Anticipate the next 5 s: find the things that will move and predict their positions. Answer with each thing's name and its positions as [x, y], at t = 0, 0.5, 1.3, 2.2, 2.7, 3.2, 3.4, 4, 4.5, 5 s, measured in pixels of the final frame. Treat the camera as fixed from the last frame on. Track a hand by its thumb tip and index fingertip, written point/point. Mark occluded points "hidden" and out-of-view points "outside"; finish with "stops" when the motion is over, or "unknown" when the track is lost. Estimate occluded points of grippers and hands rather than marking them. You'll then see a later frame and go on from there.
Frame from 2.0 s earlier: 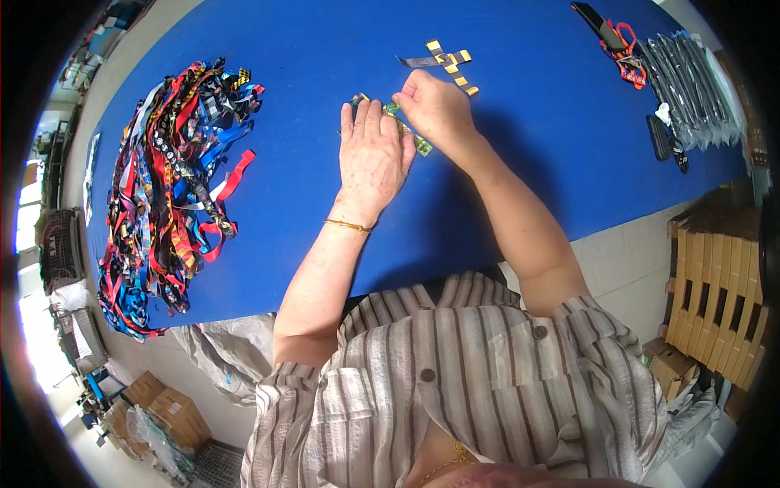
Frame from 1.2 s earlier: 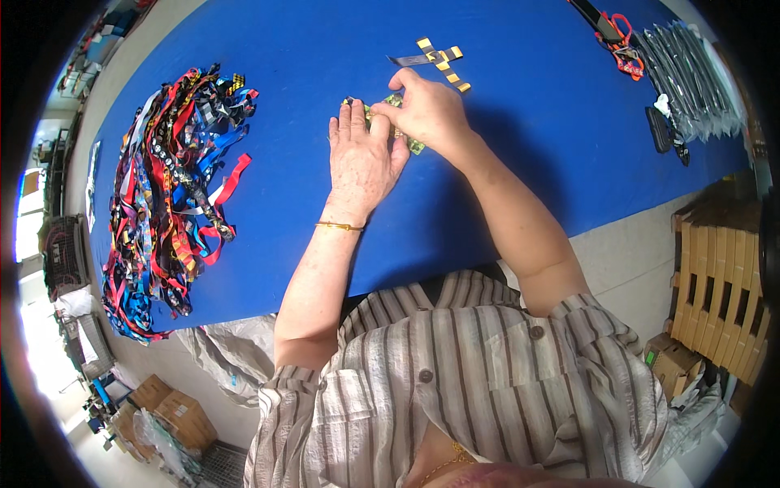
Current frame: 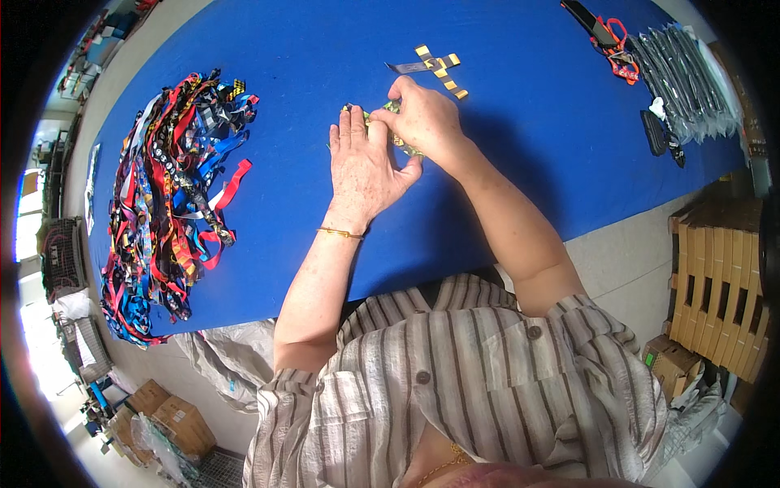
green patterned ribbon bow: [385, 121] [385, 121] [380, 122] [415, 81] [435, 67] stops
right hand: [377, 116]/[397, 98] [377, 115]/[397, 98] [377, 115]/[398, 97] [417, 77]/[430, 73] [436, 63]/[448, 63] [437, 64]/[454, 65] [438, 65]/[455, 60] [371, 131]/[379, 126] [369, 130]/[376, 127] [374, 129]/[384, 128]

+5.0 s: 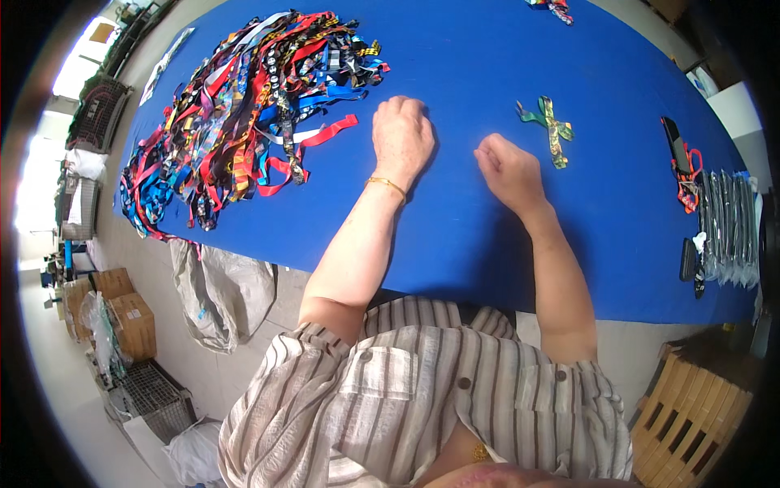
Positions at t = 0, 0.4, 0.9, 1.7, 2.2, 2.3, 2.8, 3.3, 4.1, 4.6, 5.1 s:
blue patterned ribbon: [319, 100] [310, 103] [329, 106] [377, 125] [461, 110] [462, 109] [460, 103] [457, 112] [472, 142] [486, 147] [467, 140]
left hand: [419, 114]/[421, 107] [372, 100]/[360, 90] [423, 121]/[426, 112] [474, 145]/[474, 140] [413, 104]/[400, 105] [402, 101]/[389, 105] [369, 90]/[360, 96] [358, 96]/[354, 98] [364, 105]/[352, 97] [464, 134]/[461, 128] [418, 116]/[413, 115]
right hand: [480, 152]/[490, 155] [482, 152]/[491, 156] [483, 153]/[489, 152] [489, 146]/[494, 148] [557, 127]/[556, 136] [570, 126]/[568, 134] [581, 128]/[579, 133] [578, 136]/[576, 149] [582, 190]/[594, 189] [522, 155]/[528, 158] [492, 151]/[498, 152]

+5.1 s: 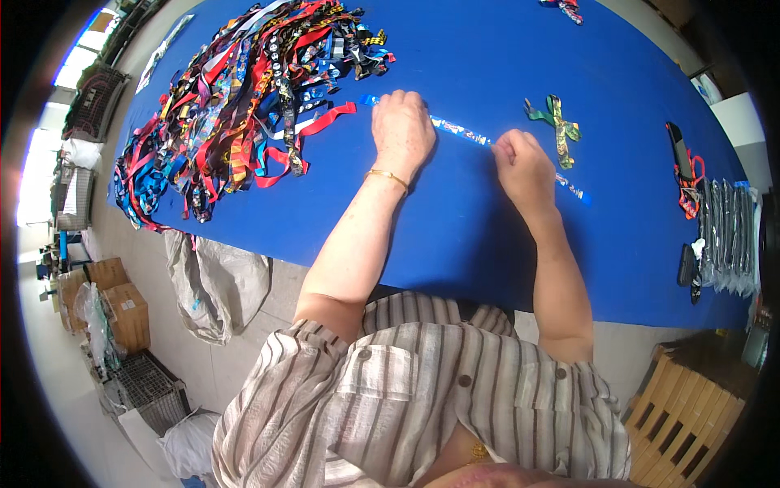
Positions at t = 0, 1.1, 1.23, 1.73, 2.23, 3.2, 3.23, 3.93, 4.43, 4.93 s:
blue patterned ribbon: [473, 135] [491, 145] [488, 144] [479, 137] [480, 139] [489, 133] [492, 135] [483, 139] [503, 130] [520, 129]
left hand: [422, 108]/[418, 107] [480, 148]/[480, 145] [473, 145]/[472, 141] [442, 121]/[439, 116] [443, 129]/[442, 124] [469, 133]/[469, 124] [473, 137]/[473, 127] [472, 138]/[484, 126] [489, 134]/[492, 132] [499, 132]/[506, 134]
right hand: [497, 147]/[504, 148] [502, 147]/[507, 150] [502, 148]/[507, 150] [502, 146]/[508, 147] [501, 145]/[506, 147] [494, 138]/[498, 125] [494, 140]/[498, 126] [488, 142]/[481, 144] [512, 132]/[495, 138] [533, 125]/[507, 112]

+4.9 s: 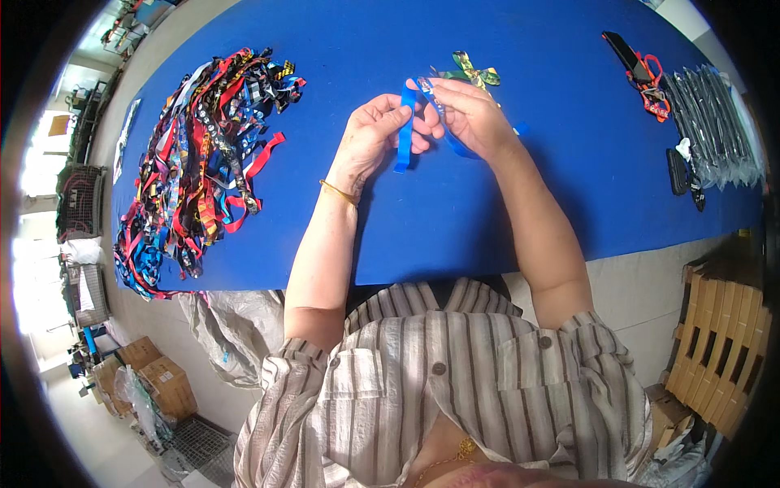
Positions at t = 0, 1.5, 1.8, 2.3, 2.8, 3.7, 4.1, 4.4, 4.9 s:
blue patterned ribbon: [429, 98] [419, 126] [419, 127] [417, 132] [396, 114] [383, 117] [384, 124] [385, 126] [404, 133]
left hand: [408, 109]/[419, 108] [412, 122]/[418, 124] [411, 121]/[416, 127] [412, 124]/[412, 132] [374, 103]/[380, 109] [360, 105]/[369, 103] [366, 111]/[378, 108] [367, 112]/[379, 109] [393, 119]/[399, 120]
right hand: [437, 88]/[411, 87] [414, 107]/[417, 106] [411, 103]/[414, 100] [409, 110]/[406, 106] [402, 129]/[403, 128] [415, 108]/[408, 102] [414, 112]/[408, 106] [419, 112]/[415, 105] [413, 111]/[408, 110]

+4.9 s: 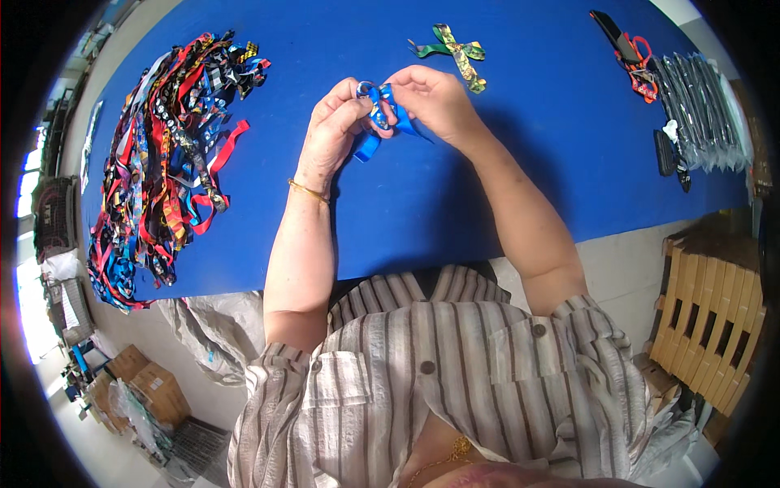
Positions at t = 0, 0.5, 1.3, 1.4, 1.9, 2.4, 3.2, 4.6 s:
blue patterned ribbon: [379, 113] [378, 114] [370, 75] [369, 76] [368, 84] [370, 85] [365, 107] [387, 110]
left hand: [366, 99]/[373, 100] [366, 99]/[374, 103] [334, 81]/[339, 72] [332, 80]/[337, 71] [334, 81]/[342, 75] [332, 80]/[342, 75] [350, 85]/[360, 79] [374, 95]/[386, 85]
right hand: [388, 89]/[382, 88] [382, 94]/[376, 99] [416, 58]/[409, 60] [416, 59]/[408, 61] [416, 60]/[411, 60] [401, 75]/[403, 76] [400, 75]/[395, 73] [387, 89]/[387, 97]

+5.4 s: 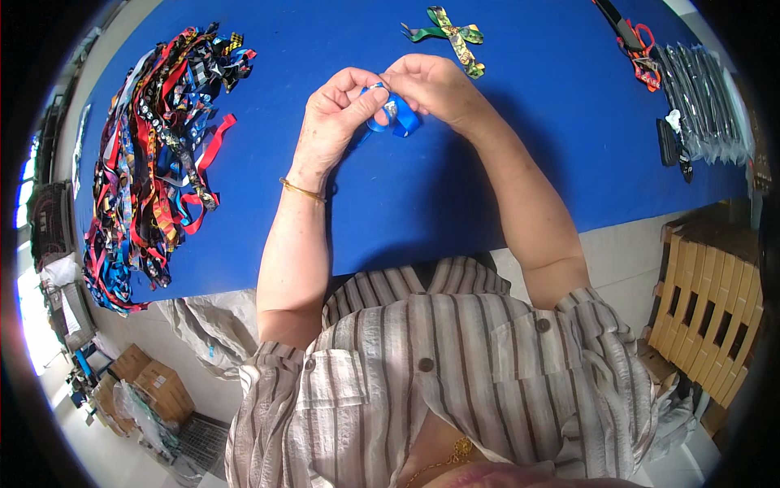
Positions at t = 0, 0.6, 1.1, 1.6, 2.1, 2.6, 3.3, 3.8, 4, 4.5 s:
blue patterned ribbon: [389, 107] [363, 95] [367, 91] [366, 91] [373, 91] [374, 85] [385, 89] [388, 76] [390, 67] [380, 69]
left hand: [382, 92]/[383, 86] [354, 78]/[357, 80] [363, 94]/[349, 95] [364, 98]/[349, 97] [373, 95]/[356, 98] [368, 91]/[358, 91] [375, 96]/[371, 95] [369, 90]/[368, 87] [368, 89]/[365, 87] [370, 85]/[377, 62]
right hand: [384, 75]/[385, 90] [380, 90]/[380, 82] [382, 104]/[381, 81] [381, 102]/[377, 86] [385, 103]/[387, 102] [380, 95]/[384, 100] [388, 75]/[384, 95] [394, 63]/[396, 73] [407, 50]/[409, 55] [403, 56]/[407, 55]

